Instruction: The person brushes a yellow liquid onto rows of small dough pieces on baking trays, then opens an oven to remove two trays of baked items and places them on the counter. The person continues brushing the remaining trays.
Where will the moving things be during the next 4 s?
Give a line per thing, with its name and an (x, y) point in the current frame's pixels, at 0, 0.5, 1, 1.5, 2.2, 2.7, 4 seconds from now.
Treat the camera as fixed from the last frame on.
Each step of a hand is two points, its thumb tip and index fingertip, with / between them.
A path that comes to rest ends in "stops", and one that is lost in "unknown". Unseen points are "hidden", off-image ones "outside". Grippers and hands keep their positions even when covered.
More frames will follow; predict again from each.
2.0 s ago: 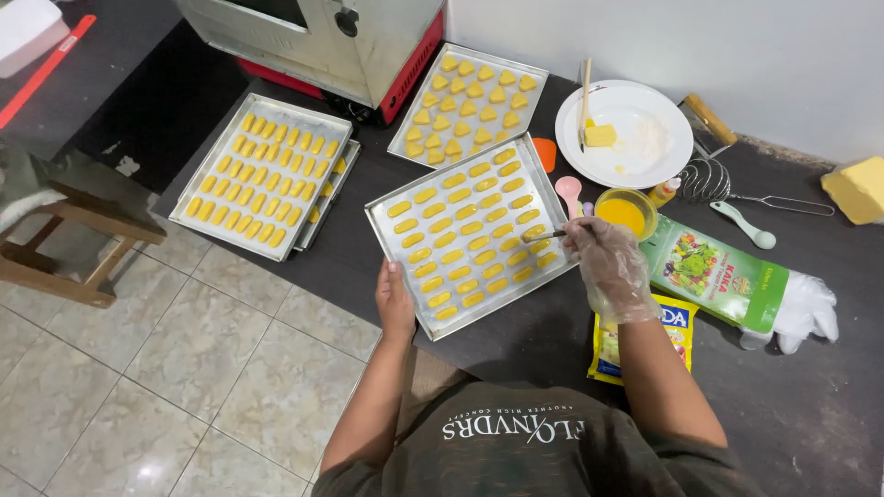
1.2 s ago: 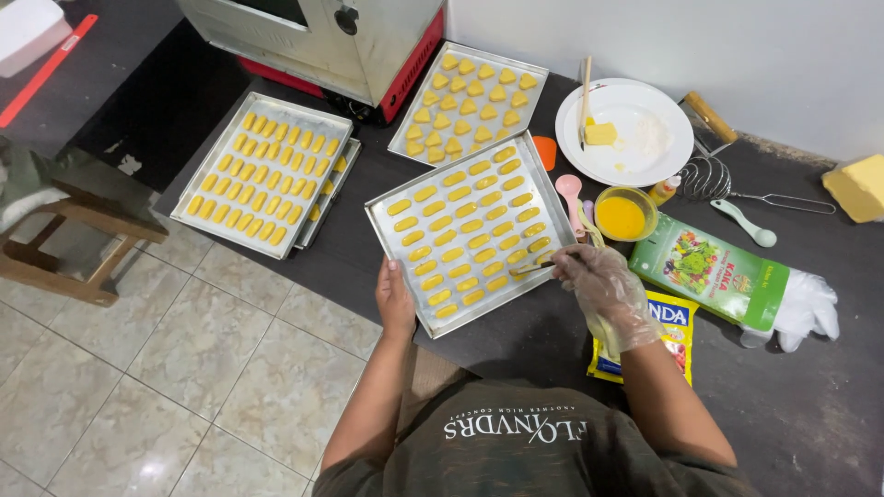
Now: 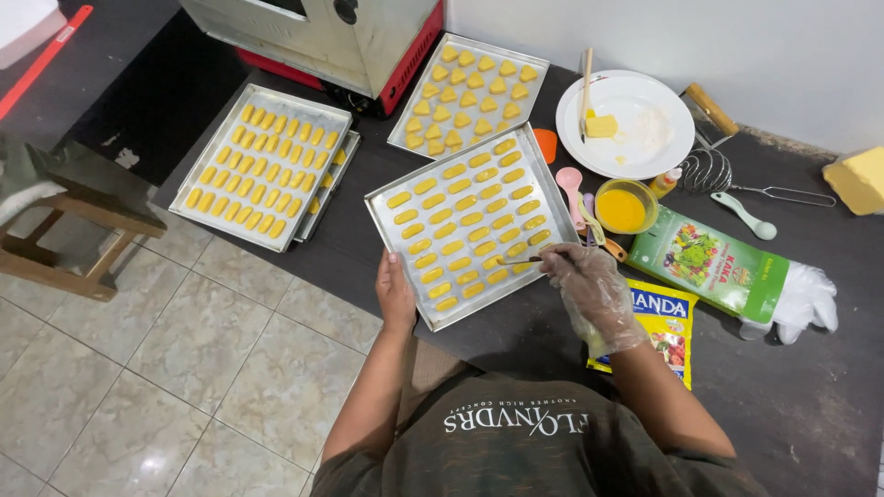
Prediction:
small pastry brush: (528, 260) (532, 244) (519, 239) (502, 231) (512, 206) (738, 176) outside
right hand: (544, 260)/(535, 260) (552, 245)/(547, 247) (539, 235)/(534, 237) (522, 226)/(519, 228) (526, 204)/(521, 204) (783, 198)/(780, 193) outside

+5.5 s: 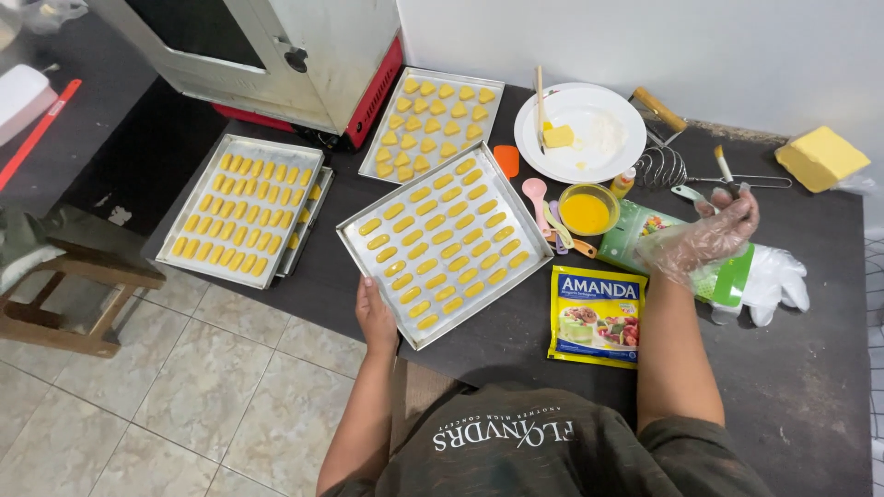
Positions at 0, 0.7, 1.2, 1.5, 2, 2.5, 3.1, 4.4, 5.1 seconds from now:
small pastry brush: (727, 171) (460, 256) (484, 241) (445, 265) (448, 253) (450, 239) (437, 224) (389, 233) (398, 242)
right hand: (748, 204)/(744, 190) (481, 252)/(473, 248) (498, 239)/(493, 239) (465, 259)/(457, 262) (469, 248)/(464, 250) (472, 235)/(466, 237) (459, 220)/(455, 219) (407, 226)/(403, 225) (417, 234)/(413, 233)

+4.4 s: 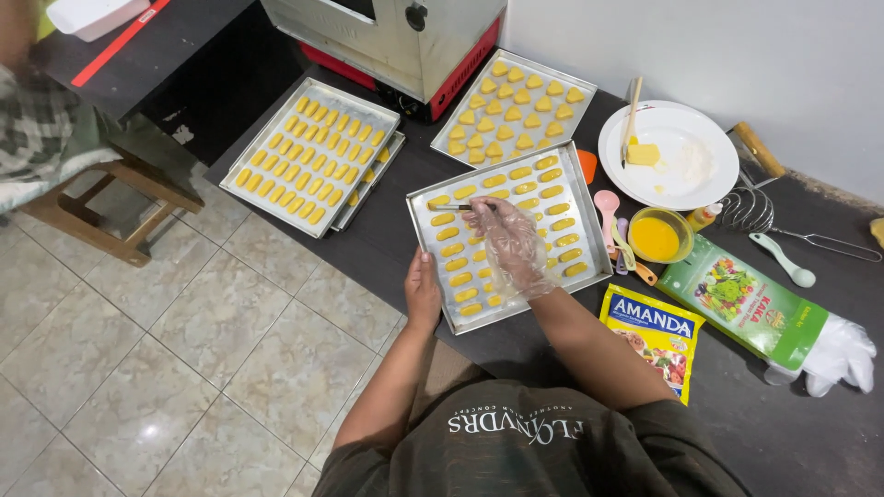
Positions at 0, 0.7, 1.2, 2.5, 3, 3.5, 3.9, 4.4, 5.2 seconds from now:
small pastry brush: (460, 207) (468, 217) (465, 236) (498, 254) (501, 265) (494, 290) (493, 308) (616, 266) (691, 240)
right hand: (480, 204)/(476, 202) (489, 214)/(484, 213) (484, 233)/(478, 231) (513, 253)/(506, 251) (515, 264)/(507, 262) (509, 288)/(501, 286) (509, 306)/(501, 302) (646, 273)/(630, 267) (706, 264)/(704, 250)

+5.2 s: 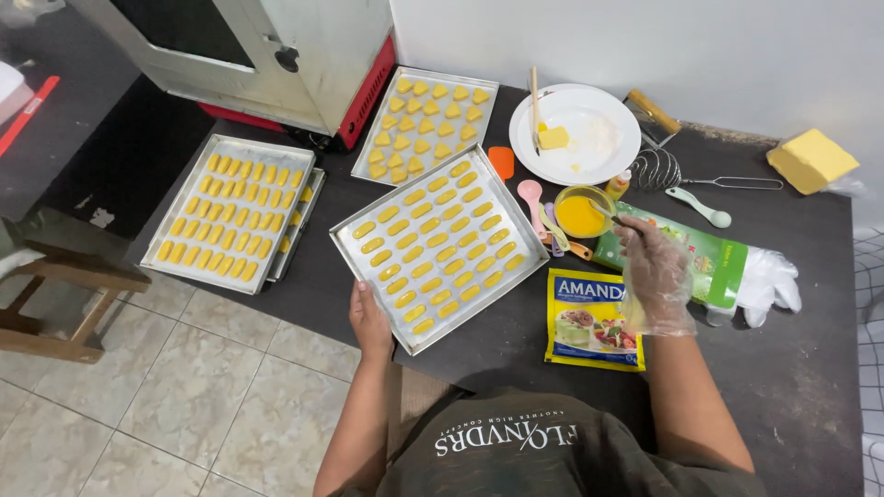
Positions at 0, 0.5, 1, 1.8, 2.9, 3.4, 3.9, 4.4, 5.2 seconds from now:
metal tray of oblong dough pieces: (441, 248) (441, 251) (434, 279) (466, 185) (434, 120) (431, 120) (437, 123) (433, 126) (438, 130)
orange plastic spatula: (501, 163) (501, 163) (501, 163) (501, 163) (501, 163) (501, 163) (501, 163) (476, 205) (499, 192)
left hand: (365, 279)/(365, 265) (361, 280)/(368, 268) (328, 287)/(343, 280) (358, 274)/(351, 255) (365, 279)/(359, 262) (363, 278)/(360, 261) (364, 276)/(361, 260) (364, 277)/(361, 261) (237, 298)/(234, 299)
right hand: (629, 234)/(623, 221) (642, 221)/(663, 203) (536, 264)/(528, 247) (522, 187)/(536, 180) (475, 102)/(491, 103) (471, 102)/(481, 110) (481, 116)/(492, 124) (474, 121)/(488, 130) (602, 162)/(591, 156)

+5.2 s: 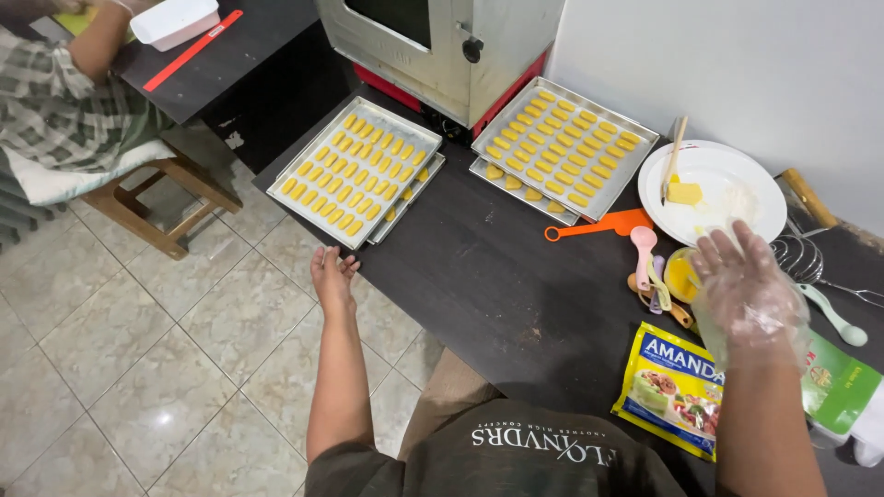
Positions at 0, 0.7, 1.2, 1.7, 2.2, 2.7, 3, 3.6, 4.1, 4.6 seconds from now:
metal tray of oblong dough pieces: (355, 171) (353, 173) (381, 186) (486, 264) (521, 299) stops
left hand: (331, 248)/(325, 248) (334, 235)/(339, 230) (332, 267)/(335, 256) (392, 305)/(399, 299) (427, 316)/(434, 306) (427, 298)/(435, 293) (429, 290)/(432, 287) (429, 280)/(427, 278) (408, 257)/(418, 262) (422, 249)/(424, 263)
right hand: (750, 234)/(732, 224) outside/(854, 332) (807, 340)/(778, 317) (689, 332)/(667, 307) (609, 374)/(608, 341) (599, 408)/(587, 364) (590, 398)/(582, 355) (586, 389)/(583, 355) (608, 344)/(595, 317) (472, 168)/(468, 150)

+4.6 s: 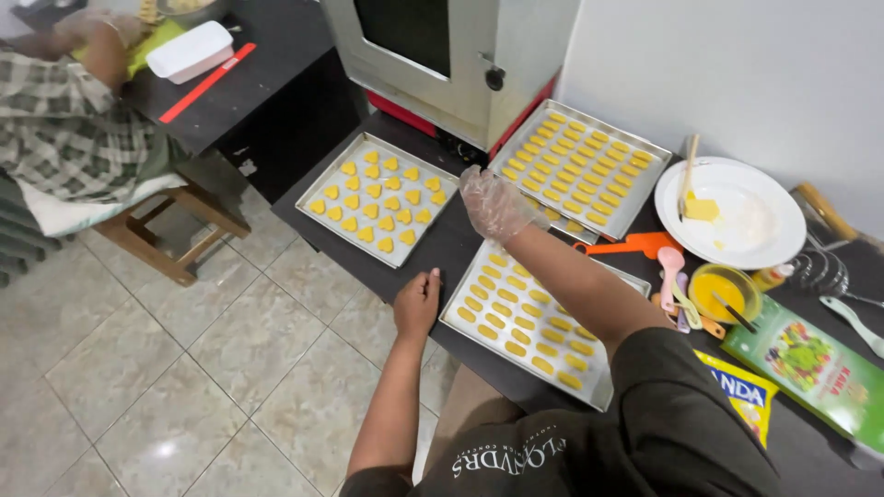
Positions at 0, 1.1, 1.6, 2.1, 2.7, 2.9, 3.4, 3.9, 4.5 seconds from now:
metal tray of heart-shaped dough pieces: (378, 199) (378, 199) (378, 199) (378, 199) (376, 213) (374, 219) (410, 266) (479, 298) (501, 299)
oven door with glass window: (410, 44) (410, 44) (410, 44) (410, 44) (396, 37) (397, 35) (397, 46) (393, 45) (386, 39)
left hand: (435, 272)/(438, 286) (427, 273)/(429, 290) (425, 274)/(429, 291) (389, 275)/(376, 275) (365, 260)/(358, 264) (363, 261)/(353, 268) (368, 320)/(366, 295) (410, 320)/(427, 289) (435, 288)/(448, 272)
right hand: (478, 189)/(473, 171) (444, 171)/(445, 170) (448, 168)/(450, 161) (483, 110)/(490, 99) (485, 88)/(486, 75) (486, 88)/(487, 77) (483, 88)/(482, 76) (484, 88)/(479, 75) (467, 67)/(459, 56)

